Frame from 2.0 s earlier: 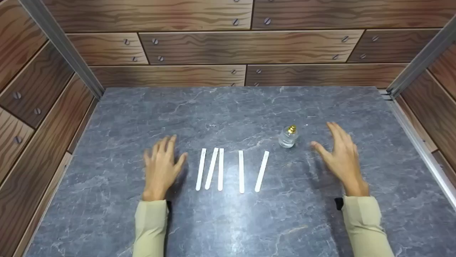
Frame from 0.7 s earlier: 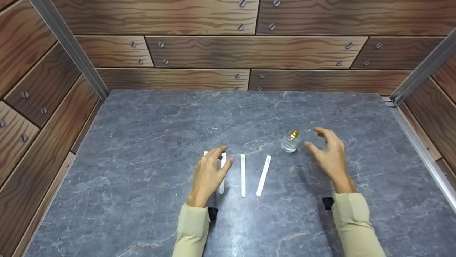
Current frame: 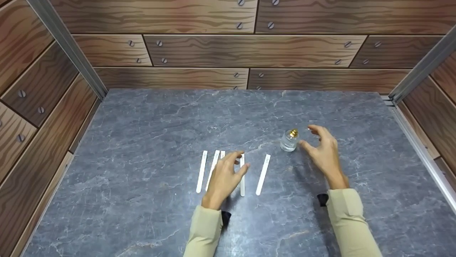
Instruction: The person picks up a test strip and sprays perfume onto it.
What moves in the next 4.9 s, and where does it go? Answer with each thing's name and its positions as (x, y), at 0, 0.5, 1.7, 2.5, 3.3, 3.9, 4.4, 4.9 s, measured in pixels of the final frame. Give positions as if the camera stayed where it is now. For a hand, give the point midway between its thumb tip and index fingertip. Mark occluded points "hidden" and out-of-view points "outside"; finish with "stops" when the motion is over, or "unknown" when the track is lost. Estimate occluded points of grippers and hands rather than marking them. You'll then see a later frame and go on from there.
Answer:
white paper test strip: (263, 175) (263, 175) (263, 175) (263, 175) (264, 174) (266, 175) (273, 180) (274, 181)
left hand: (252, 161) (259, 166) (262, 178) (265, 183) (264, 184) (265, 186) (265, 184) (262, 183)

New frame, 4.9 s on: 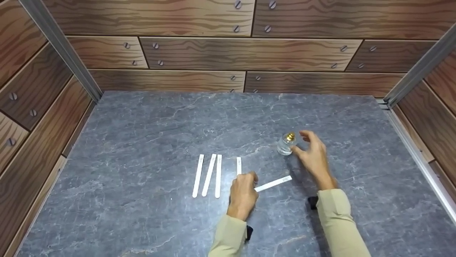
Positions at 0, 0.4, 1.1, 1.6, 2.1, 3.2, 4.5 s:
glass perfume bottle with gold nozzle: (286, 144) (286, 144) (287, 144) (287, 144) (290, 145) (298, 149) (296, 151)
white paper test strip: (271, 185) (270, 181) (261, 163) (256, 161) (253, 161) (260, 161) (260, 159)
left hand: (259, 187) (261, 192) (261, 180) (258, 176) (258, 177) (265, 179) (265, 176)

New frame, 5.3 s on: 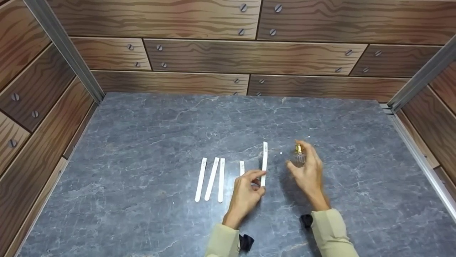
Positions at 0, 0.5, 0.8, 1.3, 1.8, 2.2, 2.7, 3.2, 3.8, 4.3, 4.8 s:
glass perfume bottle with gold nozzle: (300, 158) (301, 155) (303, 154) (303, 155) (303, 155) (305, 155) (308, 153) stops
white paper test strip: (264, 164) (264, 164) (264, 163) (263, 163) (263, 162) (258, 161) (253, 156) (257, 150) (262, 144) (267, 140) (273, 141)
left hand: (269, 181) (268, 181) (268, 181) (268, 180) (268, 180) (264, 179) (259, 174) (263, 167) (269, 161) (272, 157) (277, 155)
right hand: (297, 154) (300, 153) (301, 152) (301, 152) (302, 152) (303, 152) (307, 149) stops

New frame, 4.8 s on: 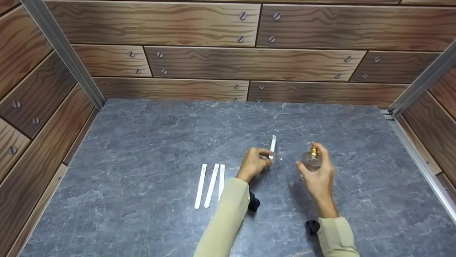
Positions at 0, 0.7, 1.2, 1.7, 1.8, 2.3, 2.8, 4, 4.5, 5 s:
white paper test strip: (241, 205) (241, 205) (241, 205) (241, 205) (241, 205) (241, 205) (241, 205) (248, 196) (252, 197) (254, 189)
left hand: (277, 161) (273, 154) (266, 158) (255, 163) (253, 165) (248, 173) (246, 180) (246, 193) (246, 196) (250, 200)

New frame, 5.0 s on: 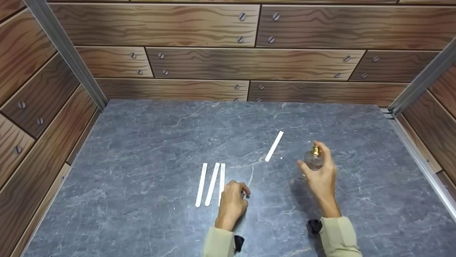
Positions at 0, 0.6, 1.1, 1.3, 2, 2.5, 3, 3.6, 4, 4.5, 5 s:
glass perfume bottle with gold nozzle: (313, 159) (312, 158) (310, 158) (309, 158) (301, 160) (301, 159) (303, 158) (308, 159) stops
white paper test strip: (250, 181) (250, 174) (257, 169) (257, 170) (256, 169) (258, 169) (259, 169) (257, 171) (255, 166) (254, 161) (253, 153)
left hand: (251, 198) (255, 189) (260, 185) (260, 185) (261, 185) (263, 185) (263, 185) (263, 187) (260, 181) (263, 176) (262, 169)
right hand: (310, 154) (309, 154) (307, 154) (306, 155) (299, 158) (299, 157) (301, 155) (307, 155) stops

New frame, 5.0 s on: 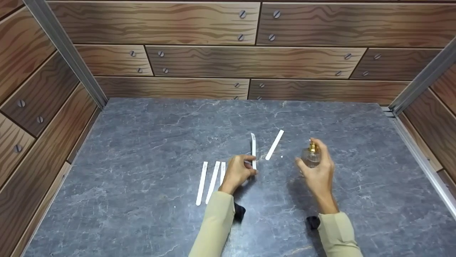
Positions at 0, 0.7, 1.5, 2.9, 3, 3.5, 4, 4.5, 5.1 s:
white paper test strip: (222, 176) (222, 176) (222, 176) (222, 176) (222, 176) (222, 176) (224, 187) (225, 181) (233, 171)
left hand: (262, 168) (265, 156) (250, 158) (228, 180) (228, 182) (228, 190) (228, 191) (230, 195) (240, 185)

